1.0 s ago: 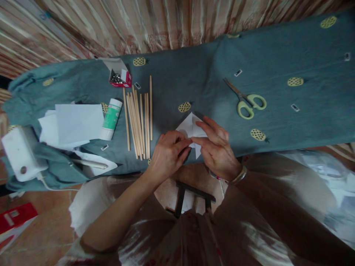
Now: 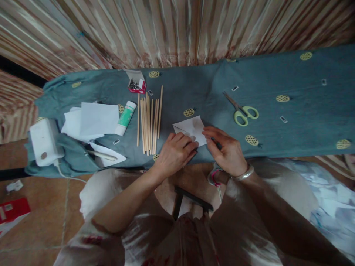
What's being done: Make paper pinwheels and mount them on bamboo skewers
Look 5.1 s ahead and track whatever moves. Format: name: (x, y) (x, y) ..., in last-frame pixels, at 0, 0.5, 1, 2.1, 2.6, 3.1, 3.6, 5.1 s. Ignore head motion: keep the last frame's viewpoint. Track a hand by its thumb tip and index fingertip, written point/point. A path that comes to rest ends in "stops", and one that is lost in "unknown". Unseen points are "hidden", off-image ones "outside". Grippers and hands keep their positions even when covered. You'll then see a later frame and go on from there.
white paper pinwheel: (192, 132) (195, 134) (198, 139) (199, 139) (199, 139) (198, 138) (197, 137) (195, 133)
left hand: (197, 151)/(196, 146) (193, 149)/(192, 151) (192, 157)/(194, 154) (196, 158)/(201, 154) (196, 158)/(201, 154) (196, 158)/(200, 154) (196, 158)/(200, 155) (199, 149)/(198, 147)
right hand: (208, 140)/(200, 135) (210, 148)/(201, 140) (204, 151)/(203, 154) (204, 148)/(203, 150) (203, 148)/(203, 150) (203, 148)/(200, 148) (204, 150)/(197, 148) (212, 142)/(203, 133)

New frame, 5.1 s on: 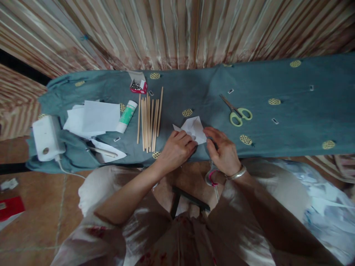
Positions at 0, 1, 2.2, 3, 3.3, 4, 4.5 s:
right hand: (208, 140)/(200, 132) (205, 150)/(200, 151) (198, 144)/(199, 143) (198, 145)/(198, 145) (198, 146)/(197, 144) (200, 147)/(192, 143) (203, 147)/(192, 143)

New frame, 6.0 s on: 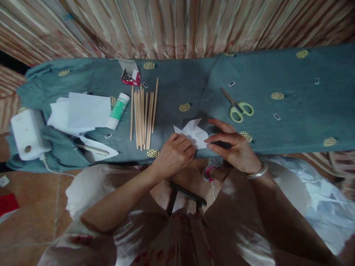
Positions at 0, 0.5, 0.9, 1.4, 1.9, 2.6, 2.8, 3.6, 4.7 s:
right hand: (208, 145)/(205, 144) (213, 146)/(206, 142) (204, 144)/(201, 146) (199, 143)/(197, 146) (198, 143)/(197, 145) (198, 142)/(198, 143) (198, 142)/(198, 143) (201, 146)/(194, 142) (196, 147)/(187, 139)

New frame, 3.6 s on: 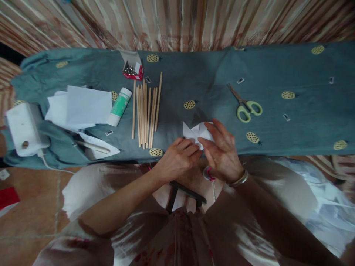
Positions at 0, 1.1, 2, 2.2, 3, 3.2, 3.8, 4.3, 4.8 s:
white paper pinwheel: (197, 133) (194, 132) (192, 121) (189, 120) (191, 117) (194, 118) (188, 121) (186, 123) (184, 125)
left hand: (199, 157)/(200, 153) (198, 156)/(199, 152) (198, 134)/(195, 122) (195, 133)/(190, 124) (189, 127)/(183, 122) (192, 127)/(189, 123) (190, 131)/(186, 119) (187, 128)/(183, 118) (190, 130)/(184, 116)
right hand: (205, 146)/(198, 141) (200, 147)/(191, 138) (203, 135)/(193, 119) (200, 134)/(189, 119) (210, 117)/(206, 116) (204, 121)/(207, 113) (196, 125)/(206, 108) (191, 127)/(200, 107) (185, 126)/(194, 108)

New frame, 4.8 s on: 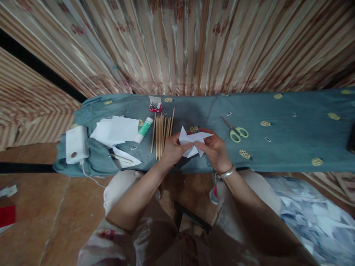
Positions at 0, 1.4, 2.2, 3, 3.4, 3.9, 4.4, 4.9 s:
white paper pinwheel: (193, 141) (122, 112) (112, 108) (116, 107) (119, 109) (120, 109) (126, 107) (162, 117)
small metal thumbtack: hidden hidden hidden hidden hidden (151, 100) (169, 101) (190, 131)
left hand: (197, 144)/(193, 135) (126, 113)/(123, 110) (114, 109)/(111, 106) (117, 110)/(114, 106) (119, 110)/(116, 108) (121, 110)/(118, 106) (129, 110)/(125, 108) (164, 119)/(159, 116)
right hand: (194, 141)/(199, 131) (178, 137)/(183, 145) (154, 105)/(154, 107) (152, 107)/(153, 108) (152, 107)/(152, 109) (152, 102)/(151, 104) (167, 98)/(170, 103) (188, 134)/(190, 132)

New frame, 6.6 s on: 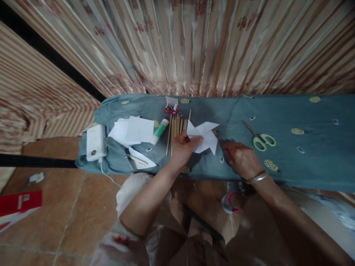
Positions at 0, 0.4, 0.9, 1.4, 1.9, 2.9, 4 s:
white paper pinwheel: (203, 137) (204, 135) (212, 135) (215, 138) stops
small metal thumbtack: (222, 147) (228, 143) (227, 139) (218, 142) (217, 143) (216, 143) (216, 140)
left hand: (205, 138)/(200, 134) (205, 138)/(200, 133) (213, 139)/(208, 130) (216, 141)/(212, 131) (217, 143)/(214, 133) (216, 144)/(215, 134) (219, 142)/(212, 131)
right hand: (226, 150)/(221, 150) (227, 143)/(227, 144) (228, 142)/(229, 141) (219, 144)/(220, 144) (218, 145)/(220, 145) (217, 145)/(219, 146) (222, 142)/(227, 136)

